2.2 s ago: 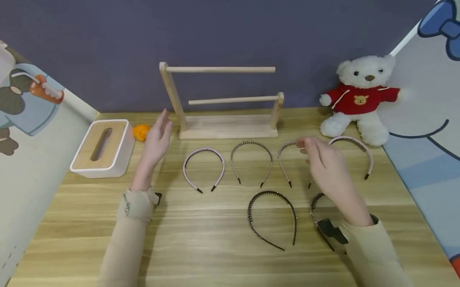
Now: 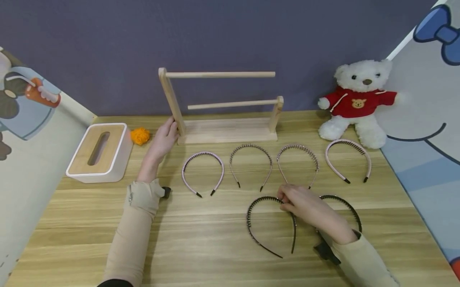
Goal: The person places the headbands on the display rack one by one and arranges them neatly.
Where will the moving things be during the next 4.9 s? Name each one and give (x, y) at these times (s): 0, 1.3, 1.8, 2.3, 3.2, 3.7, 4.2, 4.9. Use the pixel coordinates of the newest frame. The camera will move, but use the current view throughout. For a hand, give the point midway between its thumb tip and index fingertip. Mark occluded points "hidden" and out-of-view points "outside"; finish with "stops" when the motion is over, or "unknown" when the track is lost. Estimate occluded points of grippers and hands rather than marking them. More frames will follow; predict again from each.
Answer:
black headband with pink rhinestones: (272, 225) (268, 212) (270, 189) (273, 164) (287, 117) (293, 98) (292, 83) (278, 75)
right hand: (282, 206) (283, 195) (284, 178) (286, 159) (301, 108) (305, 89) (302, 75) (286, 68)

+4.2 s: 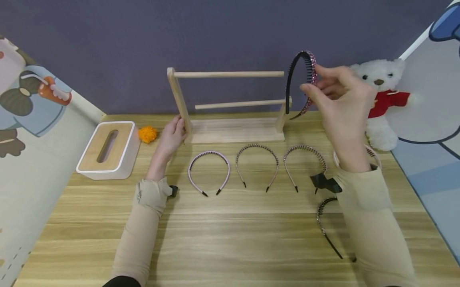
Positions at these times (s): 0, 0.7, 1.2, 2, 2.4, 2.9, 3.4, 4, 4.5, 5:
black headband with pink rhinestones: (302, 84) (289, 75) (276, 74) (248, 71) (236, 70) (221, 71) (210, 72) (194, 78) (188, 82) (187, 87)
right hand: (311, 76) (296, 67) (282, 68) (251, 64) (237, 64) (219, 66) (207, 67) (190, 76) (182, 79) (182, 85)

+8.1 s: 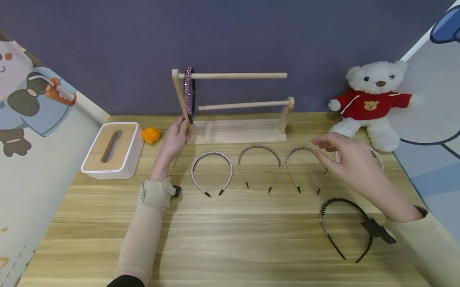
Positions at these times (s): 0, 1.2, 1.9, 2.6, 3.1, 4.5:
black headband with silver rhinestones: (346, 228) (346, 228) (347, 228) (349, 227) (350, 223) (338, 172)
right hand: (317, 148) (353, 208) (357, 208) (362, 208) (367, 204) (365, 168)

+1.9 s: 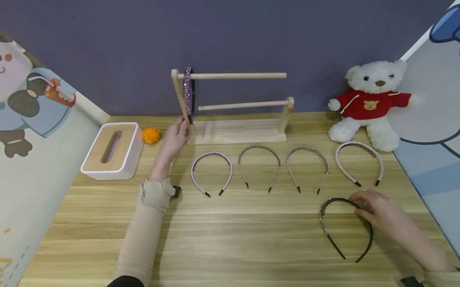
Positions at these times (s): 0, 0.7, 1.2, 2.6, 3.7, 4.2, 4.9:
black headband with silver rhinestones: (346, 228) (349, 227) (350, 223) (338, 171) (323, 139) (313, 120) (305, 99)
right hand: (357, 207) (362, 207) (367, 203) (365, 168) (338, 134) (330, 115) (318, 91)

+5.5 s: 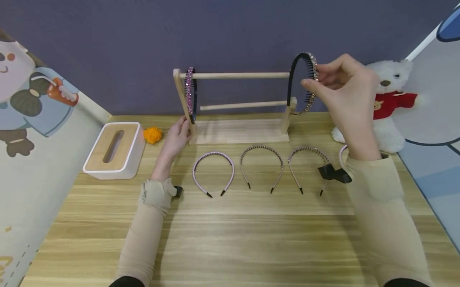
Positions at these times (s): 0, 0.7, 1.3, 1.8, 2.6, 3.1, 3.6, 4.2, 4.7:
black headband with silver rhinestones: (303, 84) (275, 77) (247, 79) (228, 80) (213, 89) (209, 90) stops
right hand: (313, 75) (283, 68) (253, 71) (229, 74) (210, 86) (207, 87) (207, 83) (222, 83) (269, 91)

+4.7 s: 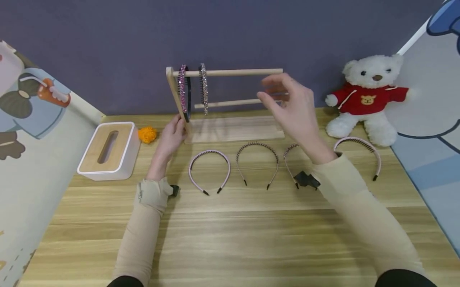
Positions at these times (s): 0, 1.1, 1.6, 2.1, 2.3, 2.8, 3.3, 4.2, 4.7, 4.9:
pale pink headband: (357, 158) (357, 158) (357, 158) (357, 157) (357, 158) (355, 158) (354, 158) (356, 143) (350, 127) (348, 121)
right hand: (263, 87) (357, 125) (376, 138) (376, 143) (376, 144) (374, 147) (377, 147) (387, 135) (384, 122) (379, 118)

